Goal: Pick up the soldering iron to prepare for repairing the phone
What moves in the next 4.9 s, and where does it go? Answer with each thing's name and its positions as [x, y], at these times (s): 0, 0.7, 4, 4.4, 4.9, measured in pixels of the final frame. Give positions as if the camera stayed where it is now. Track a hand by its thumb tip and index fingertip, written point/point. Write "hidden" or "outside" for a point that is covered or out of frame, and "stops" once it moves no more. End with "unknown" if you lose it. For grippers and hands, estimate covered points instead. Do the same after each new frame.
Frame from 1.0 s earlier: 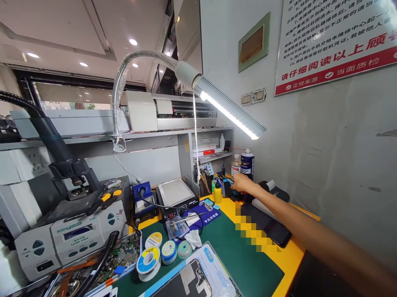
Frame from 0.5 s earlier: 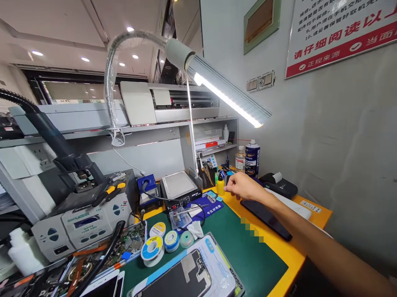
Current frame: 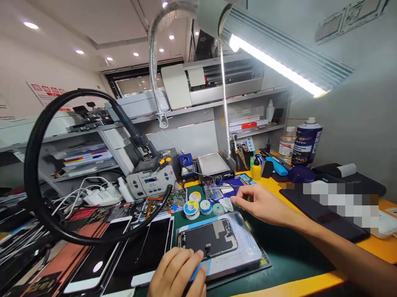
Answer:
left hand: [189, 275]/[202, 270] [180, 293]/[185, 273] [172, 248]/[176, 232] [177, 200]/[181, 196] [152, 194]/[155, 193]
right hand: [229, 199]/[238, 207] [233, 218]/[232, 215] [221, 200]/[232, 210] [225, 197]/[220, 196] [175, 167]/[178, 162]

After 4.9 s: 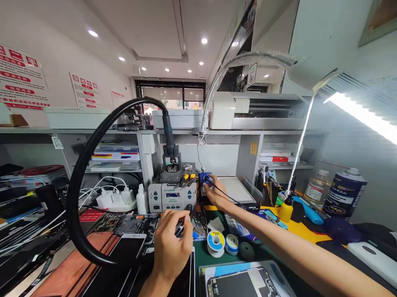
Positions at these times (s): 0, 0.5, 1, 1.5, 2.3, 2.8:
soldering iron with dark handle: [208, 181] [245, 174] [263, 212] [272, 221] [273, 224] [276, 229]
left hand: [187, 216]/[189, 215] [190, 217]/[189, 217] [212, 206]/[207, 202] unknown
right hand: [201, 185]/[203, 180] [249, 170]/[246, 170] [268, 199]/[265, 203] [267, 207]/[262, 212] [264, 209]/[262, 218] [262, 222]/[276, 240]

